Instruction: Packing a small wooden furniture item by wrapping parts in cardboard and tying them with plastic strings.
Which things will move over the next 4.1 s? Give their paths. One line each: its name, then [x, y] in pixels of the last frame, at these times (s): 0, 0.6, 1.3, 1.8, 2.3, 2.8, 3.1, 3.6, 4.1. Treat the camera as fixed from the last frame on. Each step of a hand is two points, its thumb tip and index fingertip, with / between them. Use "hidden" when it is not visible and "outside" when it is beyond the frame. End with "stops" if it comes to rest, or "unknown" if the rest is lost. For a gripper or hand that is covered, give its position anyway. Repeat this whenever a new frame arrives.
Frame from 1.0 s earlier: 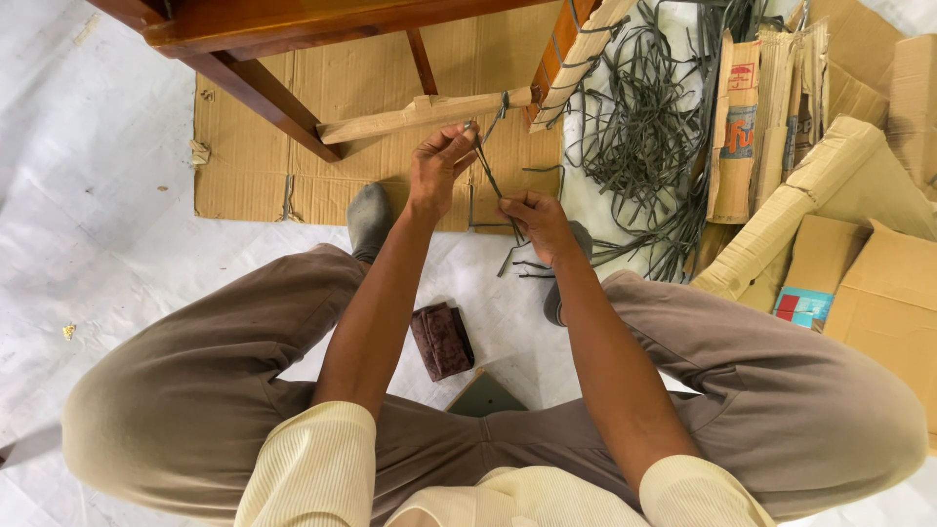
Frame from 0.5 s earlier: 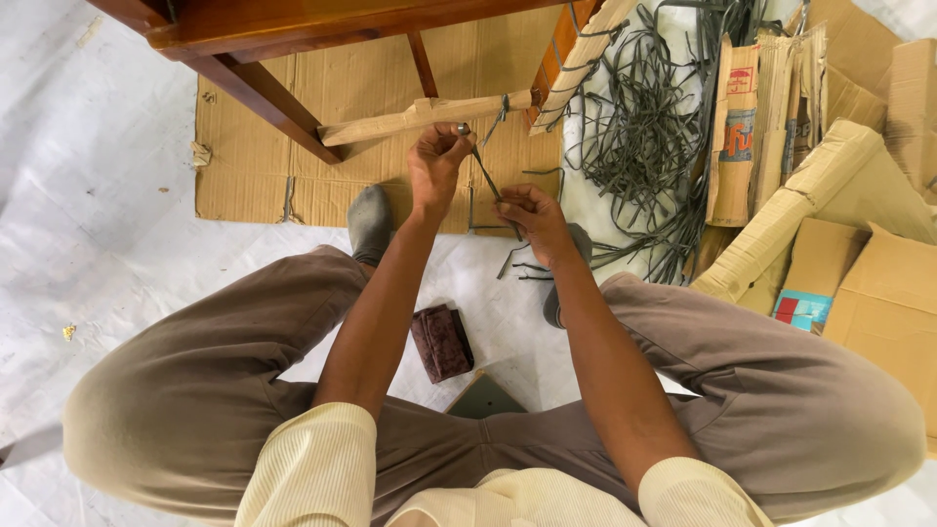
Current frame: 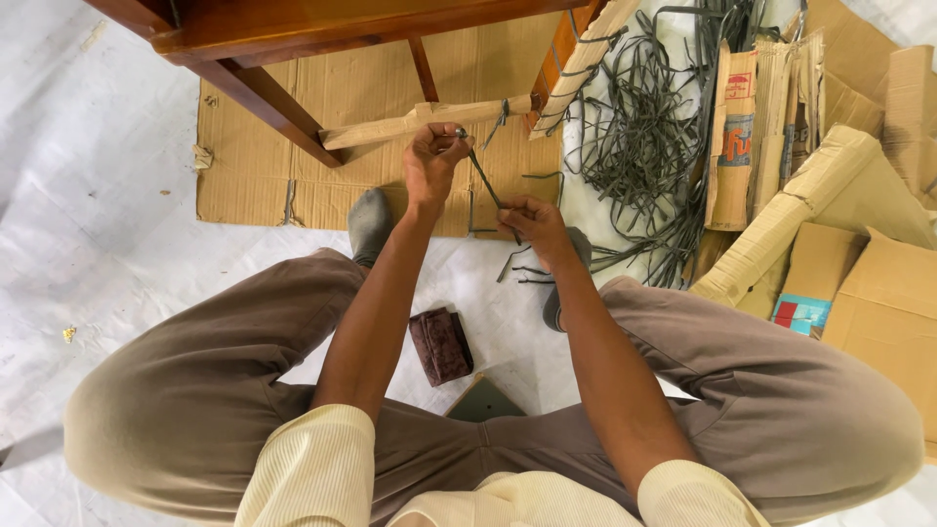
short black plastic string: [488, 183] [499, 185] [493, 185] [480, 161] [470, 158] [467, 158] [465, 157] [459, 140] [461, 132]
left hand: [468, 139]/[458, 130] [495, 166]/[488, 158] [461, 118]/[462, 104] [463, 105]/[460, 109] [461, 103]/[454, 95] [468, 103]/[462, 98] [461, 96]/[457, 95] [462, 103]/[456, 105] [463, 99]/[455, 103]
right hand: [504, 214]/[502, 204] [502, 189]/[497, 183] [499, 195]/[502, 205] [483, 160]/[477, 158] [476, 138]/[475, 144] [467, 139]/[472, 146] [469, 147]/[467, 144] [466, 152]/[467, 153] [462, 141]/[460, 138]

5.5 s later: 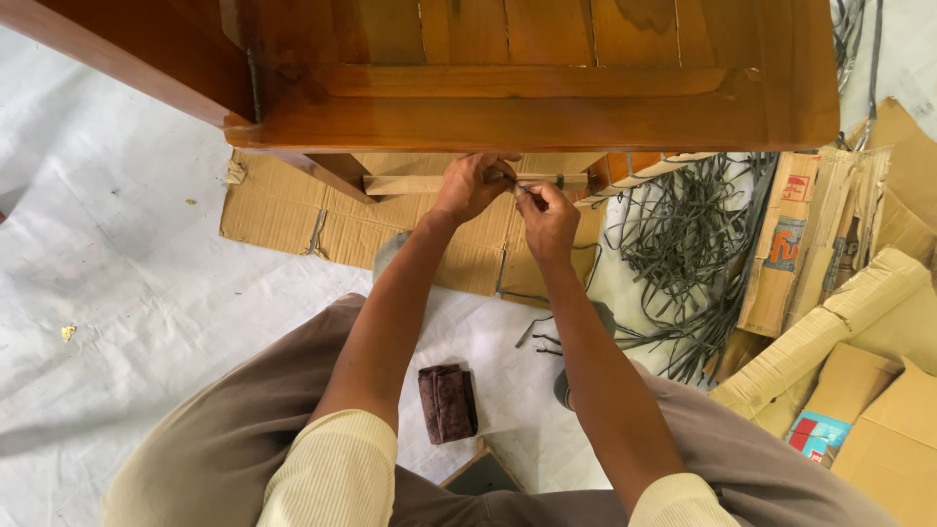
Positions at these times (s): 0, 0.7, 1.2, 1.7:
left hand: [509, 181]/[516, 156] [508, 181]/[512, 161] [504, 161]/[500, 161] [505, 177]/[504, 175]

